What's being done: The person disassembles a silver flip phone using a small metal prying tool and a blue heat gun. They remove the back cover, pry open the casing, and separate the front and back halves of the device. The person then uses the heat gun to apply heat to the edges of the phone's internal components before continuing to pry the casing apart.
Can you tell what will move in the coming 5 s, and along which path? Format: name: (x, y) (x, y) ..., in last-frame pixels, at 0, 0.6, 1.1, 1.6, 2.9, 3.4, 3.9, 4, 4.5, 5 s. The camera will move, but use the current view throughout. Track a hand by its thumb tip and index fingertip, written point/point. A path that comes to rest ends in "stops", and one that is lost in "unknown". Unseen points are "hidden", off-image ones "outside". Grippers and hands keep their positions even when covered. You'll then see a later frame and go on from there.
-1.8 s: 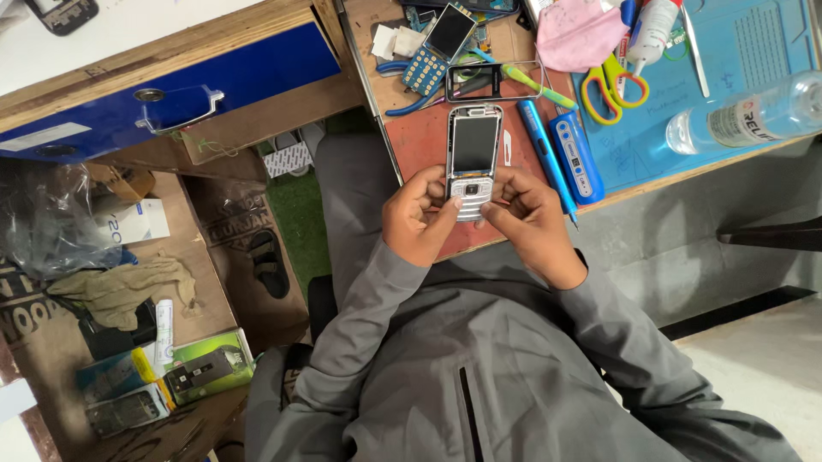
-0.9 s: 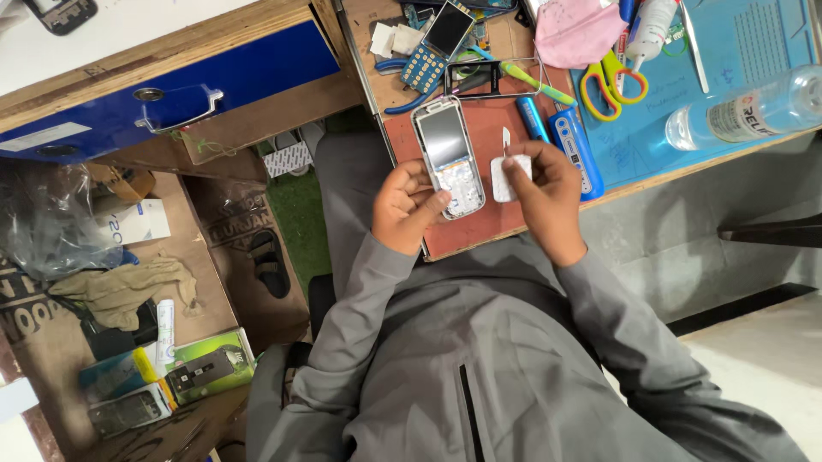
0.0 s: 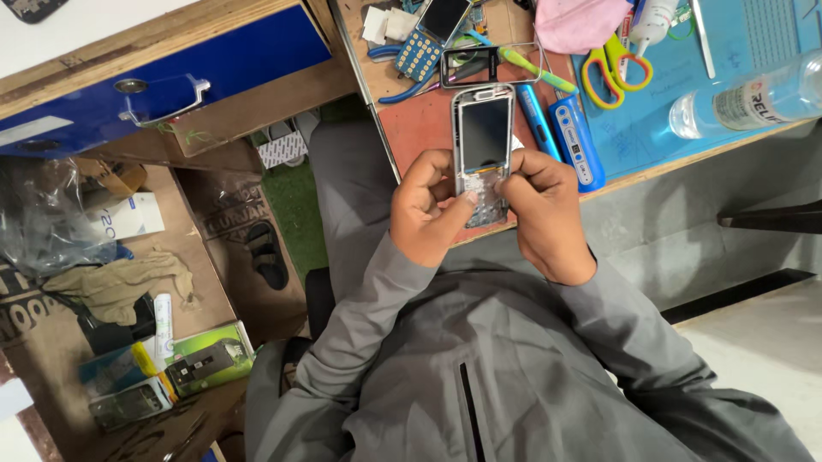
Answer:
silver mobile phone body: (483, 154) (471, 151) (467, 149) (460, 147) (467, 148) (473, 151) (451, 157) (438, 154) (439, 168) (439, 153)
left hand: (474, 196)/(470, 168) (461, 187)/(457, 163) (460, 185)/(454, 169) (443, 171)/(443, 157) (453, 206)/(451, 149) (450, 197)/(451, 163) (440, 185)/(434, 182) (433, 179)/(431, 176) (427, 188)/(438, 141) (440, 206)/(428, 136)
right hand: (500, 181)/(492, 178) (486, 178)/(483, 178) (471, 175)/(468, 172) (473, 172)/(463, 177) (472, 204)/(473, 177) (477, 199)/(480, 181) (476, 182)/(472, 173) (541, 129)/(528, 125) (492, 167)/(511, 129) (544, 162)/(551, 137)

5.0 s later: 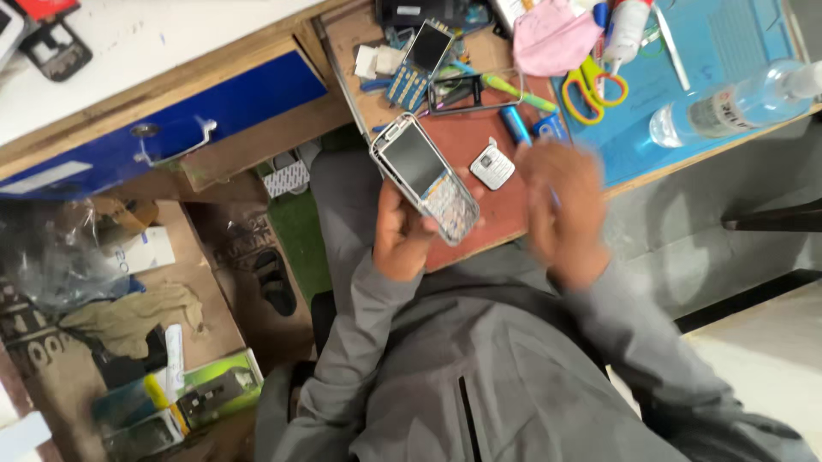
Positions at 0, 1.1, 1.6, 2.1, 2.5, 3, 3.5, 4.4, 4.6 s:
silver mobile phone body: (425, 178) (461, 167) (491, 168) (487, 155) (492, 163) (423, 155) (426, 158) (406, 174) (417, 170)
pink cloth: (556, 37) (497, 191) (485, 166) (471, 136) (464, 156) (453, 187) (453, 188) (519, 110) (519, 110)
left hand: (429, 228)/(414, 163) (490, 213)/(435, 138) (483, 208)/(449, 141) (475, 196)/(455, 166) (465, 190)/(456, 169) (406, 193)/(437, 159) (403, 179)/(466, 152) (398, 191)/(414, 155) (409, 193)/(428, 156)
right hand: (525, 181)/(529, 158) (514, 171)/(511, 178) (533, 155)/(482, 162) (551, 139)/(485, 155) (538, 162)/(470, 180) (455, 251)/(440, 205) (451, 240)/(443, 202) (508, 174)/(516, 156) (489, 183)/(513, 156)

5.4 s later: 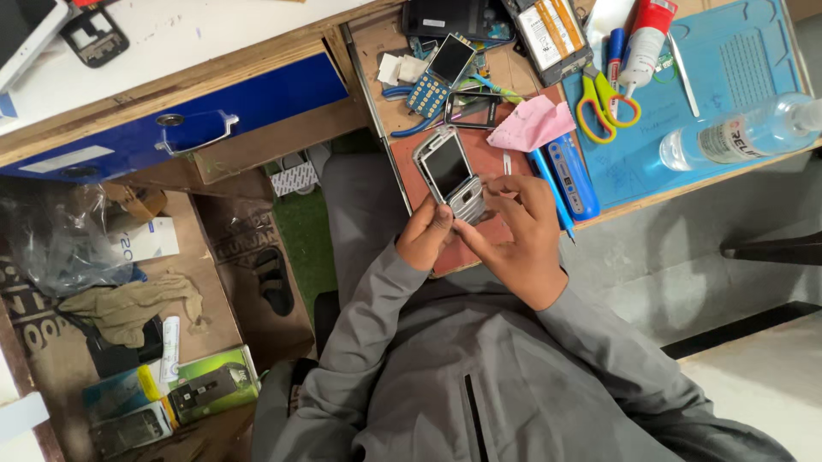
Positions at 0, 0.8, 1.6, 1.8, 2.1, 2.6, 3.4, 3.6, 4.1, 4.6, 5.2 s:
silver mobile phone body: (452, 176) (460, 184) (452, 185) (457, 190) (456, 190) (436, 189) (426, 187) (425, 185) (412, 181) (413, 175) (421, 169)
silver phone keypad: (469, 200) (468, 213) (456, 217) (461, 220) (461, 220) (446, 220) (429, 218) (428, 215) (419, 210) (421, 202) (421, 197)
pink cloth: (532, 123) (532, 123) (532, 123) (532, 123) (532, 123) (532, 123) (557, 75) (564, 68) stops
black phone front cover frame: (482, 110) (482, 110) (482, 110) (482, 110) (482, 110) (482, 110) (482, 110) (481, 108) (485, 147) (485, 139) (464, 171)
left hand: (444, 208)/(472, 176) (457, 212)/(477, 194) (453, 219)/(451, 197) (456, 223)/(453, 207) (457, 226)/(456, 212) (441, 227)/(439, 199) (428, 221)/(426, 200) (426, 218)/(424, 198) (420, 212)/(416, 196) (421, 203)/(414, 188) (426, 204)/(420, 188)
right hand: (457, 224)/(485, 200) (474, 212)/(477, 194) (479, 227)/(469, 208) (479, 229)/(473, 212) (479, 229)/(473, 214) (470, 217)/(465, 203) (559, 85)/(572, 54) (499, 137)/(498, 77) (511, 121)/(515, 83) (469, 152)/(492, 109) (478, 168)/(485, 109)

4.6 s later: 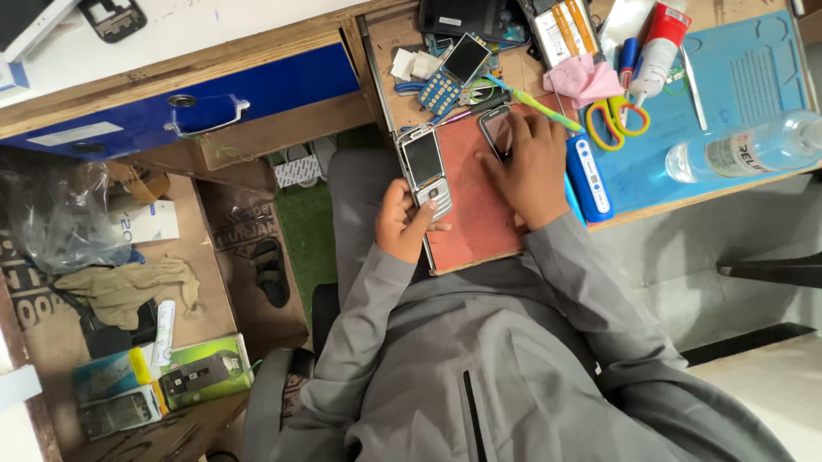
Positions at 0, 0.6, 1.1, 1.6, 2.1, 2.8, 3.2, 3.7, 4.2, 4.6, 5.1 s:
silver mobile phone body: (425, 175) (436, 168) (466, 178) (475, 179) (476, 188) (479, 195) (473, 189) (462, 204) (465, 204) (469, 204) (472, 202)
silver phone keypad: (434, 200) (439, 195) (449, 204) (461, 213) (473, 223) (474, 231) (468, 223) (460, 233) (461, 234) (465, 235) (470, 234)
black phone front cover frame: (506, 141) (491, 168) (477, 189) (489, 191) (502, 186) (498, 190) (483, 186) (461, 201) (465, 199) (472, 198) (477, 197)
left hand: (432, 203)/(426, 188) (438, 203)/(433, 187) (440, 216)/(446, 187) (459, 224)/(461, 186) (455, 218)/(468, 183) (441, 211)/(475, 186) (437, 213)/(469, 185) (437, 204)/(470, 199) (435, 201)/(473, 194) (438, 203)/(466, 202) (449, 207)/(471, 193)
right hand: (482, 156)/(508, 114) (493, 171)/(504, 113) (489, 197)/(497, 126) (491, 192)/(506, 130) (478, 184)/(516, 130) (465, 181)/(511, 135) (468, 180)/(489, 126) (480, 179)/(470, 145) (492, 243)/(487, 141) (489, 231)/(487, 142) (493, 230)/(494, 134)

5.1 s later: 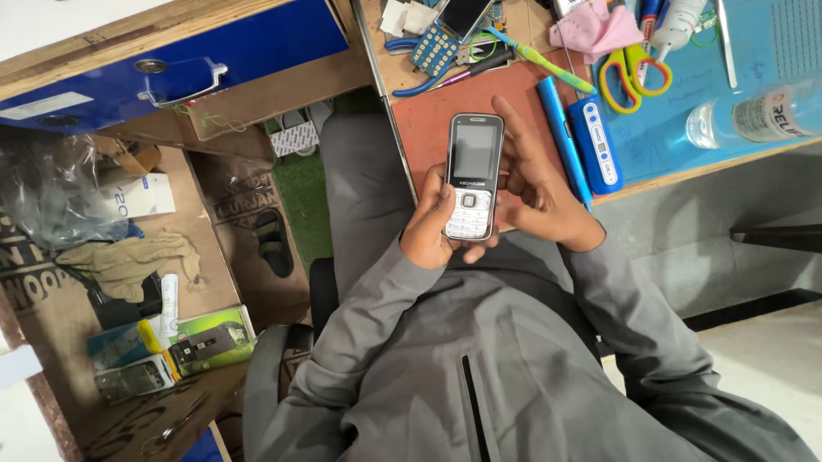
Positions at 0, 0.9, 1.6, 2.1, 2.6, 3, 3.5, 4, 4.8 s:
silver mobile phone body: (471, 177) (481, 174) (495, 172) (483, 189) (474, 191) (493, 193) (500, 201) (505, 188) (498, 173)
black phone front cover frame: (471, 177) (481, 174) (496, 180) hidden hidden hidden hidden hidden hidden
left hand: (446, 183)/(470, 167) (451, 186)/(478, 163) (426, 206)/(436, 182) (416, 203)/(433, 174) (418, 188)/(432, 171) (462, 195)/(474, 170) (508, 207)/(507, 169) (493, 203)/(495, 173) (465, 177)/(469, 159)
right hand: (494, 208)/(497, 99) (511, 148)/(497, 134) (525, 165)/(525, 152) (516, 186)/(503, 164) (522, 190)/(506, 171) (506, 206)/(513, 168) (518, 199)/(516, 179) (520, 177)/(510, 167) (509, 190)/(532, 139)

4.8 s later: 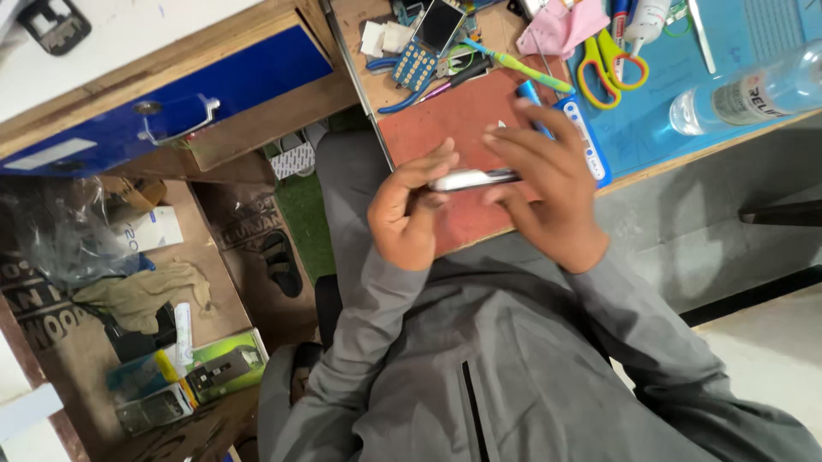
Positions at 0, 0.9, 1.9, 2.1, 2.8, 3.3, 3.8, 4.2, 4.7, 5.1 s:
silver mobile phone body: (473, 180) (472, 181) (460, 163) (468, 171) (468, 179) (464, 169) (463, 165) stops
left hand: (443, 185)/(445, 168) (433, 186)/(441, 174) (439, 171)/(449, 144) (443, 164)/(446, 153) (424, 164)/(429, 164) (425, 165)/(426, 116) (424, 159)/(429, 131) stops
right hand: (485, 194)/(499, 144) (494, 189)/(483, 160) (481, 178)/(480, 159) (475, 189)/(476, 160) (477, 203)/(484, 173) (473, 210)/(489, 150) (470, 208)/(493, 150) stops

